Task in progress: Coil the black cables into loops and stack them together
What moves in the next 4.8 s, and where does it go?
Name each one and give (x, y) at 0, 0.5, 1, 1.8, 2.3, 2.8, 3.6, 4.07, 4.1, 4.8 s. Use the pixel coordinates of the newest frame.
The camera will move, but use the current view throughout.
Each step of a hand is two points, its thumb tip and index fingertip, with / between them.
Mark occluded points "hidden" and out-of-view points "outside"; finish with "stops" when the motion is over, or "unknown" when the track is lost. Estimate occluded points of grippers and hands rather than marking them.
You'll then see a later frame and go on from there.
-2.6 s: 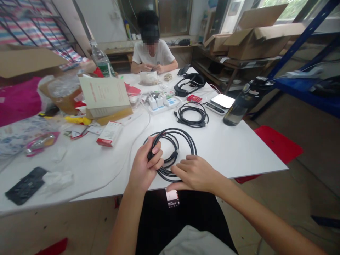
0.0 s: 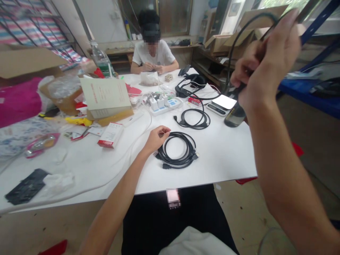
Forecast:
black cable: (218, 89) hidden hidden (176, 116) (185, 109) (182, 113) (176, 120) (177, 143) (177, 143) (177, 146)
left hand: (170, 133)/(171, 132) (170, 130)/(168, 122) (168, 131)/(169, 129) (160, 130)/(163, 126) (164, 128)/(164, 123) (168, 129)/(167, 127) (152, 118)/(164, 117) (168, 127)/(171, 132) (168, 126)/(172, 132) (167, 139)/(174, 132)

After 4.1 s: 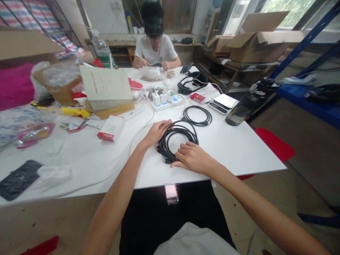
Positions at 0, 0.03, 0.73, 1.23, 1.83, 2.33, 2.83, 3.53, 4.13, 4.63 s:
black cable: (180, 138) (180, 138) (179, 142) (180, 146) stops
black cable: (198, 115) (198, 115) (198, 115) (198, 115) (198, 115) (198, 115) (199, 115) (202, 110) (200, 115) (200, 112)
left hand: (173, 121)/(174, 128) (173, 120)/(175, 127) (169, 134)/(177, 127) (163, 114)/(166, 115) (155, 111)/(159, 113) (201, 121)/(202, 120) (202, 128)/(200, 123) (211, 113)/(210, 114) (205, 128)/(204, 126) (204, 121)/(203, 120)
right hand: (171, 165)/(181, 158) (171, 165)/(181, 158) (179, 201)/(177, 202) (179, 194)/(174, 191) (180, 199)/(175, 190) (176, 184)/(172, 179) (172, 193)/(171, 183) (182, 206)/(176, 199) (181, 205)/(176, 197) (181, 205)/(174, 201)

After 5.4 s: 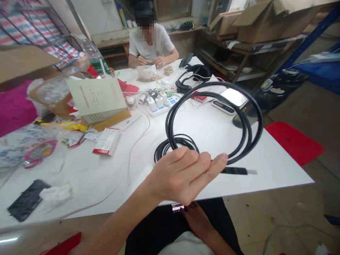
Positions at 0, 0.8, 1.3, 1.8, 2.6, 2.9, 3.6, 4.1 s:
black cable: (214, 124) (159, 143) (152, 150) (172, 177) (180, 168) (180, 161) (232, 114) (177, 161)
left hand: (206, 171)/(230, 162) (157, 167)/(167, 158) (153, 175)/(161, 166) (169, 207)/(181, 199) (175, 194)/(168, 182) (166, 182)/(158, 167) (166, 185)/(157, 168) (165, 183)/(158, 164)
right hand: (186, 214)/(180, 210) (183, 211)/(175, 206) (184, 211)/(175, 206) (183, 209)/(176, 202) (180, 202)/(181, 197) (183, 183)/(183, 179) unknown

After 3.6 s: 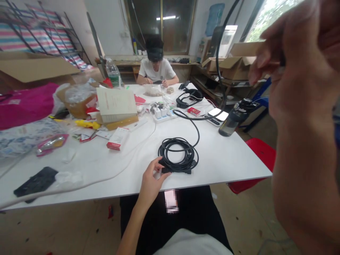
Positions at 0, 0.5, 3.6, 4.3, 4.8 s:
black cable: (210, 106) (178, 154) (177, 158) stops
dark water bottle: (236, 118) (236, 118) hidden hidden (251, 131)
left hand: (169, 172)/(162, 158) (167, 171)/(164, 154) (139, 169)/(135, 160) (137, 170)/(134, 163) (136, 170)/(133, 162)
right hand: (291, 15)/(249, 44) (186, 174)/(177, 169) unknown

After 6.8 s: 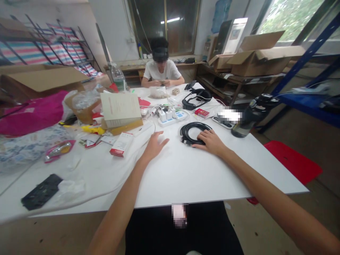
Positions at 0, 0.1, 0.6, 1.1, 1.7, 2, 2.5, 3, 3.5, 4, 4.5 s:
black cable: (195, 132) (197, 130) (201, 126) (225, 94) (223, 89) (237, 65) (173, 139) (174, 137) (175, 128) (181, 131) (180, 129)
left hand: (168, 140)/(165, 133) (163, 137)/(161, 133) (164, 139)/(163, 134) (162, 136)/(162, 134) (164, 137)/(164, 135) (166, 137)/(165, 134) (156, 132)/(167, 139) (167, 147)/(171, 145) (167, 154)/(170, 149) (168, 152)/(171, 147) (168, 152)/(171, 146)
right hand: (192, 146)/(199, 141) (193, 143)/(200, 138) (201, 133)/(204, 133) (228, 96)/(223, 99) (241, 76)/(238, 84) (267, 63)/(255, 67) (166, 145)/(171, 142) (172, 141)/(173, 143) (189, 69)/(187, 83) unknown

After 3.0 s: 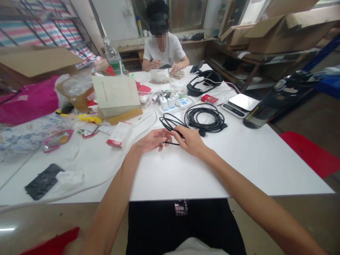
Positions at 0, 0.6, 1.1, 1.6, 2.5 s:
black cable: (176, 128) (178, 119) (185, 122) (182, 120) (175, 132)
left hand: (167, 140)/(172, 136) (168, 147)/(172, 141) (169, 145)/(173, 139) (169, 144)/(173, 137) (167, 138)/(171, 130)
right hand: (173, 133)/(174, 135) (200, 19)/(195, 52) unknown

